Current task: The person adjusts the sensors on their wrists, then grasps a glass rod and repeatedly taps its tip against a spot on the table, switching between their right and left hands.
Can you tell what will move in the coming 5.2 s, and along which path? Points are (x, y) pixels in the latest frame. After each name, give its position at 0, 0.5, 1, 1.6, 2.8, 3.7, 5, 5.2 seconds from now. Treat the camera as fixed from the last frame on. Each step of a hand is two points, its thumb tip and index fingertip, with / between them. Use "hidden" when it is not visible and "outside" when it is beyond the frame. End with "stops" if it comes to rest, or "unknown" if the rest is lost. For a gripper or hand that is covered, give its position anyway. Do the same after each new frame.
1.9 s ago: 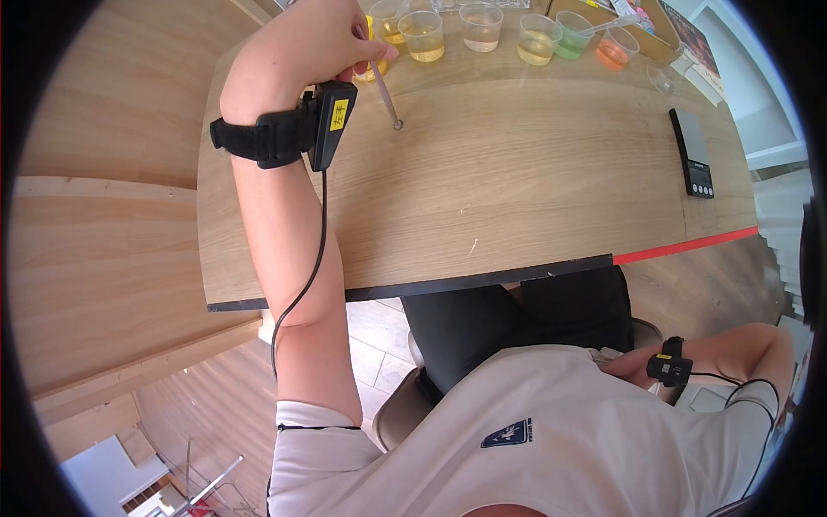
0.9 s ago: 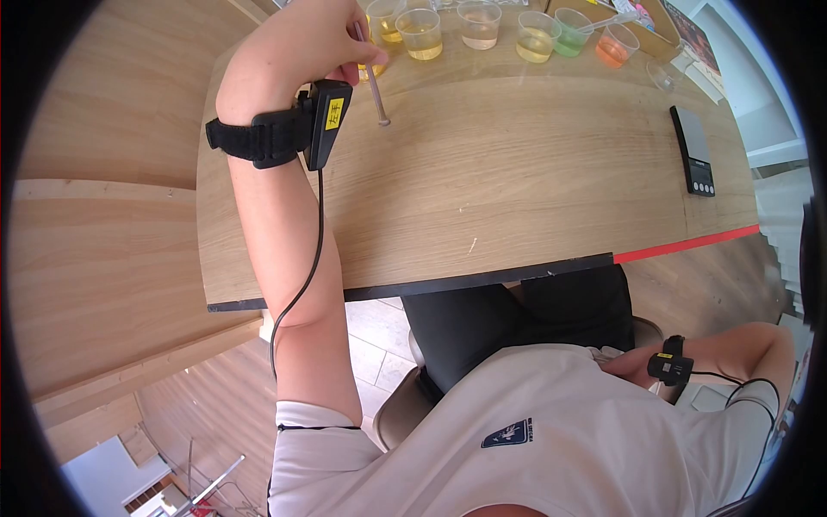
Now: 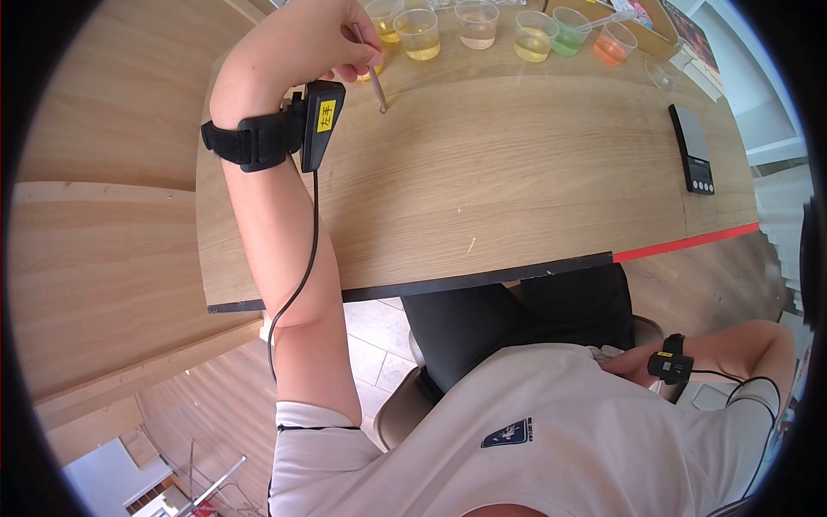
thin stirring rod with a small spoon tip: (370, 67) (364, 67) (364, 68) (364, 68) (366, 67) (363, 70) (354, 56) (359, 54)
left hand: (378, 55)/(375, 54) (364, 55)/(364, 51) (358, 55)/(365, 49) (360, 56)/(363, 49) (367, 54)/(361, 53) (371, 52)/(351, 54) (342, 44)/(344, 44) (349, 45)/(356, 44)

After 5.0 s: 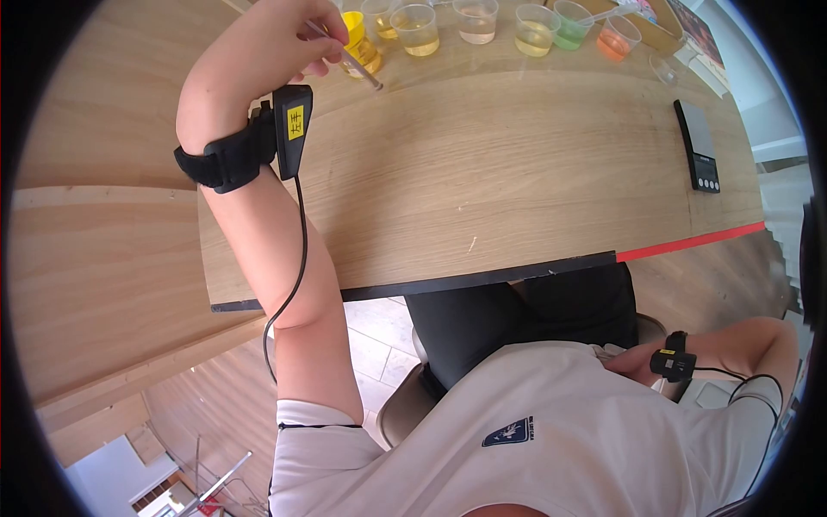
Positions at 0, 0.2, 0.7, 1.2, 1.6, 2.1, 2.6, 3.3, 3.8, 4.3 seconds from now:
thin stirring rod with a small spoon tip: (346, 56) (351, 53) (360, 51) (362, 59) (359, 60) (360, 58) (364, 62) (364, 60) (361, 61) (368, 59)
left hand: (333, 44)/(336, 44) (340, 45)/(347, 43) (350, 42)/(357, 37) (350, 50)/(360, 51) (344, 54)/(354, 54) (354, 44)/(348, 46) (354, 42)/(346, 45) (351, 45)/(350, 45) (351, 50)/(355, 48) (365, 47)/(359, 41)

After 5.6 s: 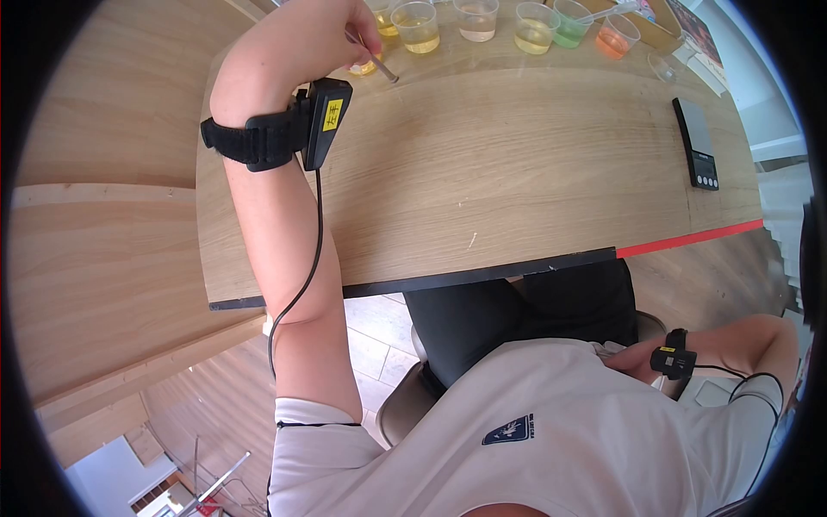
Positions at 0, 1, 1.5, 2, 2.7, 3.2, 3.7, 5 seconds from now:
thin stirring rod with a small spoon tip: (370, 54) (365, 53) (366, 55) (369, 56) (372, 57) (380, 54) (380, 55) (392, 58)
left hand: (363, 51)/(368, 49) (365, 40)/(355, 35) (372, 40)/(355, 44) (381, 45)/(355, 53) (385, 39)/(354, 58) (389, 19)/(356, 56) (388, 29)/(357, 59) (380, 45)/(364, 56)

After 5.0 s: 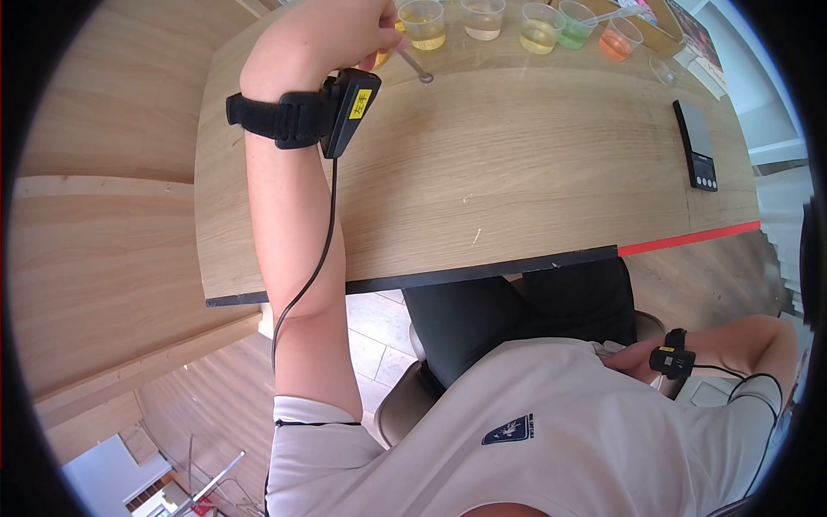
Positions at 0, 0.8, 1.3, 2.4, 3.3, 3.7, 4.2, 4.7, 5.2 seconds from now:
thin stirring rod with a small spoon tip: (402, 52) (378, 46) (359, 145) (391, 165) (573, 228) (579, 146) (665, 59) (511, 43) (413, 64)
left hand: (391, 38)/(374, 49) (376, 44)/(363, 41) (350, 158)/(341, 155) (443, 157)/(410, 149) (567, 264)/(586, 221) (566, 206)/(567, 144) (266, 41)/(288, 42) (215, 98)/(235, 99) unknown
right hand: (588, 371)/(582, 385) (591, 361)/(583, 378) (592, 363)/(587, 386) (598, 368)/(584, 385) (576, 251)/(584, 209) (564, 161)/(570, 138) (654, 61)/(646, 51) (516, 46)/(497, 31) (425, 59)/(414, 53)

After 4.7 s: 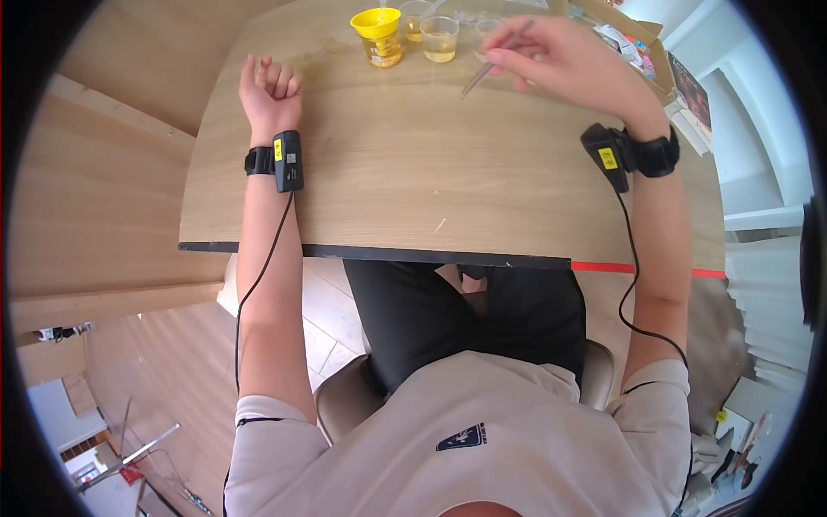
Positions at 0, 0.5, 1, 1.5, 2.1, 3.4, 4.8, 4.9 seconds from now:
thin stirring rod with a small spoon tip: (496, 59) (415, 61) (439, 58) (441, 66) (424, 63) (417, 58) (416, 27) (398, 4)
right hand: (498, 61)/(489, 50) (424, 57)/(419, 55) (448, 46)/(443, 33) (449, 52)/(456, 50) (434, 42)/(446, 45) (427, 45)/(440, 46) (435, 9)/(435, 18) outside/(431, 4)

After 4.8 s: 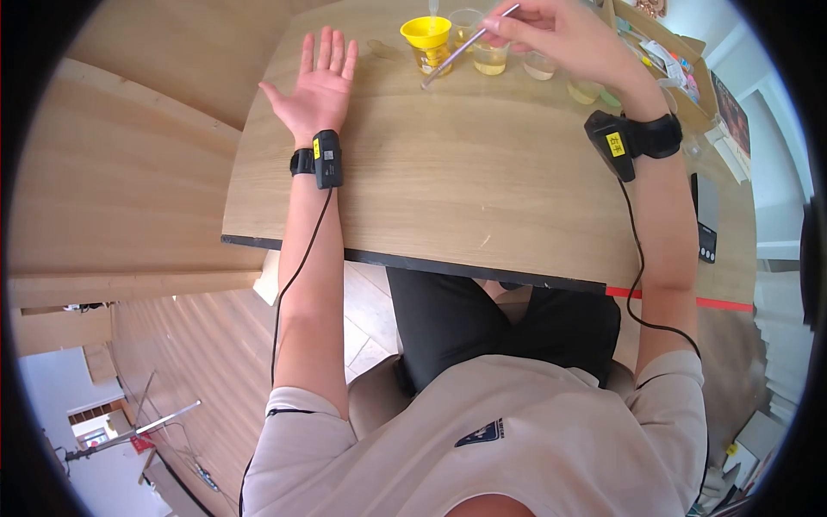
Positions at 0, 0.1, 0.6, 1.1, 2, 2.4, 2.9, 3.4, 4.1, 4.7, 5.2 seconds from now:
thin stirring rod with a small spoon tip: (470, 44) (452, 19) outside hidden hidden outside (360, 42) (310, 70) (306, 79) (299, 91) (387, 63)
right hand: (490, 28)/(489, 35) (493, 2)/(485, 20) outside outside outside outside outside/(449, 1) unknown

